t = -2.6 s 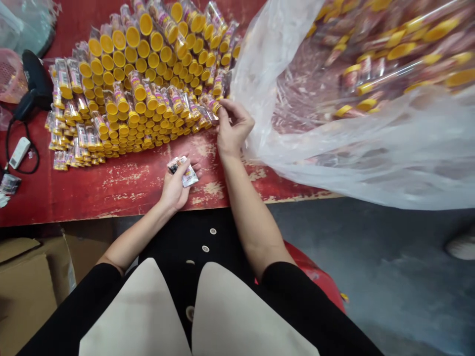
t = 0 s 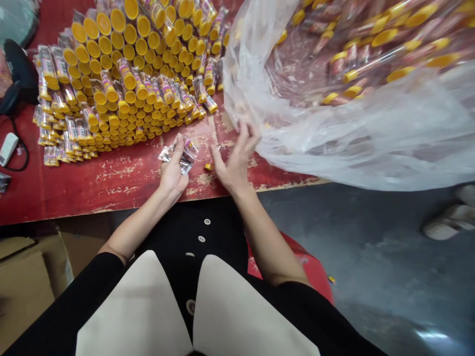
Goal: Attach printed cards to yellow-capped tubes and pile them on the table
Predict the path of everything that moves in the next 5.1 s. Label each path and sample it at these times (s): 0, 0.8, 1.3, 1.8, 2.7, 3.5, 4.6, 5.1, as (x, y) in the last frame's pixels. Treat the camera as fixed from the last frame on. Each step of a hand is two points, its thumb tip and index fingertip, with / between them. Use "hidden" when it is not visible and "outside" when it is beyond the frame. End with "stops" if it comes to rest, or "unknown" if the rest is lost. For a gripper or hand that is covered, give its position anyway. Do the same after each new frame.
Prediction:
stack of printed cards: (179, 154) (182, 162) (182, 160) (186, 163) (181, 152) (191, 159) (188, 163) (195, 161)
yellow-capped tube: (210, 167) (213, 166) (208, 169) (205, 159) hidden hidden hidden hidden
yellow-capped tube: hidden hidden hidden hidden hidden (228, 155) (216, 165) (218, 153)
left hand: (184, 137)/(183, 141) (189, 143)/(190, 146) (197, 148)/(194, 154) (210, 153)/(200, 149) (194, 142)/(190, 142) (202, 137)/(198, 149) (210, 147)/(202, 153) (224, 157)/(211, 144)
right hand: (208, 148)/(225, 128) (215, 174)/(217, 161) (216, 185)/(214, 166) (214, 170)/(212, 155) (343, 50)/(343, 64) (219, 143)/(216, 150) (220, 187)/(228, 170) (227, 166)/(229, 152)

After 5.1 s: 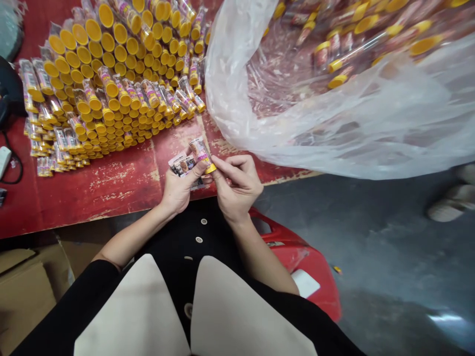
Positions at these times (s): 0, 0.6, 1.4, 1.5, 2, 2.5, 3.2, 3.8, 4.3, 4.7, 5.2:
stack of printed cards: (183, 165) (169, 139) (160, 165) (171, 169) (144, 195) (145, 176) (166, 177) (171, 176) (174, 173) (174, 171) (176, 166)
yellow-capped tube: (203, 155) (180, 92) hidden hidden hidden hidden hidden hidden hidden hidden hidden
yellow-capped tube: hidden hidden (308, 72) (226, 148) (176, 185) (181, 170) (197, 176) (215, 168) (193, 174) (192, 166) (192, 156)
left hand: (208, 159)/(198, 146) (174, 121)/(177, 119) (177, 151)/(172, 153) (182, 156)/(178, 157) (139, 183)/(155, 186) (154, 162)/(154, 168) (177, 160)/(172, 167) (175, 156)/(177, 169) (191, 160)/(184, 159) (195, 163)/(191, 162) (195, 159)/(191, 160)
right hand: (213, 168)/(213, 154) (202, 95)/(204, 80) (303, 77)/(273, 85) (226, 141)/(224, 136) (162, 184)/(169, 182) (163, 173)/(172, 166) (190, 175)/(193, 172) (224, 167)/(224, 149) (204, 189)/(201, 168) (204, 180)/(202, 171) (202, 166)/(199, 159)

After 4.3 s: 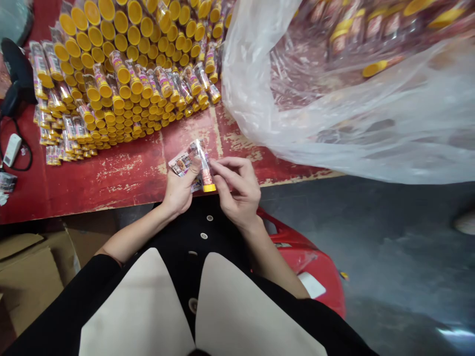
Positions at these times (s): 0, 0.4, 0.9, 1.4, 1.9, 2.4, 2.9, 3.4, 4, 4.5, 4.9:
stack of printed cards: (184, 166) (185, 163) (186, 158) (180, 148) (182, 144) (181, 149) (187, 153) (181, 151) (163, 161) (183, 158) (176, 161)
yellow-capped tube: (205, 167) (204, 159) (205, 148) (197, 140) (190, 106) (196, 132) (216, 151) (209, 133) hidden hidden hidden
left hand: (204, 153)/(196, 151) (208, 155)/(203, 154) (208, 151)/(203, 152) (200, 137)/(193, 129) (188, 131)/(183, 123) (193, 131)/(188, 134) (212, 154)/(200, 138) (196, 137)/(189, 123) (171, 151)/(168, 143) (196, 150)/(190, 149) (188, 151)/(183, 151)
right hand: (215, 184)/(214, 161) (215, 175)/(215, 165) (214, 160)/(212, 151) (210, 152)/(205, 142) (202, 93)/(196, 91) (207, 146)/(219, 122) (226, 167)/(235, 154) (224, 143)/(224, 131) (295, 76)/(290, 56) outside (187, 89)/(175, 88)

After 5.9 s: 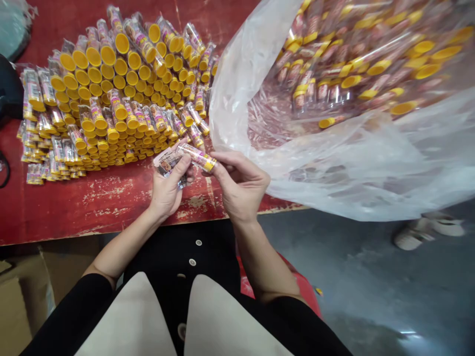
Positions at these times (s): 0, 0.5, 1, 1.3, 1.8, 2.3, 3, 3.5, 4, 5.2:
stack of printed cards: (171, 162) (162, 176) (187, 175) (174, 188) (174, 194) (182, 199) (186, 200) (171, 180) (176, 181) (180, 195)
yellow-capped tube: hidden hidden hidden (223, 189) (244, 208) (227, 209) (208, 198) (182, 118) hidden hidden
left hand: (192, 155)/(185, 145) (177, 164)/(172, 162) (206, 168)/(194, 172) (194, 176)/(184, 181) (188, 177)/(181, 188) (203, 190)/(196, 187) (214, 206)/(204, 200) (179, 168)/(177, 163) (193, 172)/(184, 173) (194, 176)/(190, 185)
right hand: (213, 163)/(213, 154) (257, 96)/(253, 87) unknown

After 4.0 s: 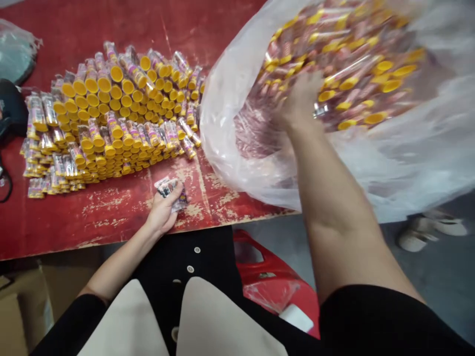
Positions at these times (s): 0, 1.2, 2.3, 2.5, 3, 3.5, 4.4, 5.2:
stack of printed cards: (171, 193) (174, 206) (180, 218) (179, 213) (159, 188) (175, 184) (177, 204) (171, 199)
yellow-capped tube: hidden (213, 219) (201, 214) (200, 210) (172, 133) hidden hidden hidden
yellow-capped tube: hidden hidden hidden hidden hidden (285, 131) (219, 206) (224, 206)
left hand: (186, 184)/(179, 185) (186, 188)/(184, 196) (206, 225)/(197, 215) (204, 220)/(196, 215) (168, 177)/(167, 173) (191, 178)/(184, 176) (197, 195)/(189, 199) (182, 191)/(181, 196)
right hand: (276, 96)/(284, 73) (205, 224)/(211, 215) (212, 227)/(212, 219) (210, 225)/(210, 219) (184, 131)/(182, 120) (252, 141)/(257, 137) (204, 198)/(203, 203) (228, 205)/(216, 195)

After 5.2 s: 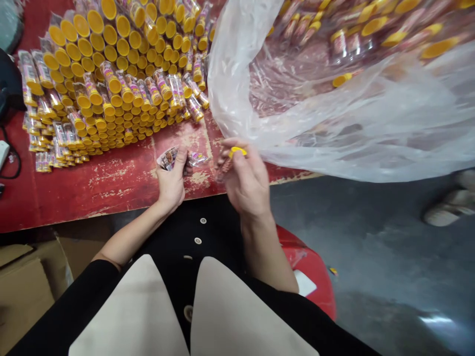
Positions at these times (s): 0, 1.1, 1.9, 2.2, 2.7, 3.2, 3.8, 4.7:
stack of printed cards: (174, 159) (172, 168) (177, 166) (175, 160) (152, 149) (172, 152) (175, 165) (180, 169)
yellow-capped tube: (231, 161) (238, 167) (200, 163) (199, 156) (160, 85) stops
yellow-capped tube: hidden hidden hidden hidden hidden hidden (225, 156) (237, 173)
left hand: (185, 147)/(184, 157) (181, 156)/(182, 164) (200, 164)/(195, 159) (198, 159)/(194, 150) (157, 137)/(157, 133) (188, 139)/(183, 141) (192, 149)/(186, 155) (197, 151)/(192, 161)
right hand: (235, 153)/(222, 148) (243, 168)/(242, 144) (212, 183)/(211, 163) (209, 173)/(209, 160) (176, 80)/(173, 69) (260, 57)/(303, 40) (205, 145)/(208, 145) (228, 180)/(269, 167)

